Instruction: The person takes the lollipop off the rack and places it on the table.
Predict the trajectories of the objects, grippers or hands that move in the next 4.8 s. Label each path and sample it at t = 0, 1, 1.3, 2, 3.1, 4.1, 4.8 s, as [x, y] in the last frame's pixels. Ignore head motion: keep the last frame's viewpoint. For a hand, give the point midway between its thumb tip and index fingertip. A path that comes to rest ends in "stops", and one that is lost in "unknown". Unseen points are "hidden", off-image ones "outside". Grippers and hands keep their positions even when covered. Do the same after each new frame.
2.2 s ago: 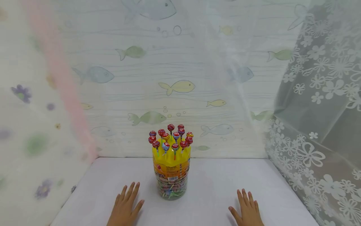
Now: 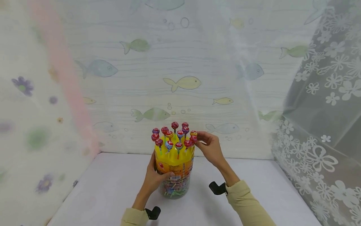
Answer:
orange lollipop: [193, 134] [208, 146] [211, 154] [213, 170] stops
red lollipop: [193, 140] [193, 140] [193, 140] [193, 140] [193, 140] [194, 142] [201, 137]
right hand: [191, 137] [206, 148] [209, 157] [213, 173] [201, 146] [191, 144] [198, 140]

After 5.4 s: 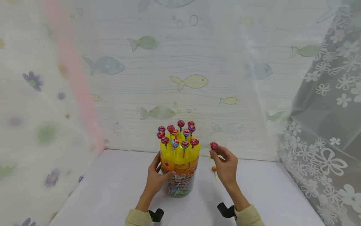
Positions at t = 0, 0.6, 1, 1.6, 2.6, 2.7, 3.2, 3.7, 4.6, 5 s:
red lollipop: [214, 147] [222, 162] [223, 166] [220, 169] hidden hidden [219, 170] stops
red lollipop: [194, 143] [194, 143] [194, 143] [194, 143] [194, 143] [194, 143] [194, 143] [194, 143] [194, 143] [202, 134]
right hand: [210, 148] [219, 164] [220, 168] [220, 172] [212, 164] [209, 160] [193, 145] [189, 142] [189, 143] [196, 135]

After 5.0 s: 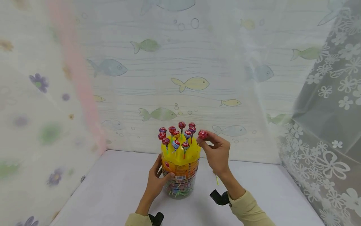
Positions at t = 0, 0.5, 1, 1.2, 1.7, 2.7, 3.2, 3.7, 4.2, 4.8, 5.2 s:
red lollipop: [202, 136] [209, 139] [221, 147] [224, 152] [229, 165] [225, 171] hidden hidden hidden hidden hidden
right hand: [196, 137] [204, 140] [216, 148] [221, 152] [226, 166] [225, 175] [216, 162] [202, 140] [194, 136] [191, 135] [189, 134]

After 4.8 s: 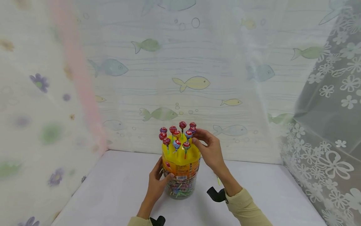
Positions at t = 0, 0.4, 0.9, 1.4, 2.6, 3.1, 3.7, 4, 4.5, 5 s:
purple lollipop: [193, 131] [193, 131] [195, 129] [208, 136] [232, 164] [236, 171] [234, 172] stops
right hand: [192, 135] [190, 134] [192, 131] [204, 137] [228, 166] [233, 172] [231, 175] [231, 174] [234, 174] [218, 158]

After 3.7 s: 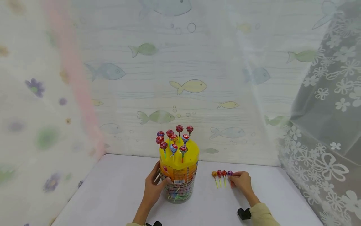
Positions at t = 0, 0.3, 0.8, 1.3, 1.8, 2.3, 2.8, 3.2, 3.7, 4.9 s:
green and red lollipop: [183, 150] [183, 150] [183, 150] [183, 150] [183, 150] [183, 150] [184, 151] [184, 151] [184, 150] [199, 150]
right hand: [229, 177] [229, 176] [232, 176] [215, 160] [197, 146] [185, 150] [181, 152] [181, 152] [181, 151] [196, 150]

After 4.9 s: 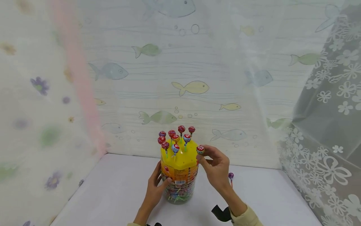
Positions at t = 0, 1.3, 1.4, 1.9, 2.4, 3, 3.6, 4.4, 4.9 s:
green and red lollipop: [201, 151] [221, 172] [223, 174] [234, 182] [241, 180] [238, 176] [237, 177] hidden hidden
right hand: [198, 151] [218, 173] [220, 174] [233, 181] [240, 180] [238, 178] [237, 178] [225, 173] [205, 153]

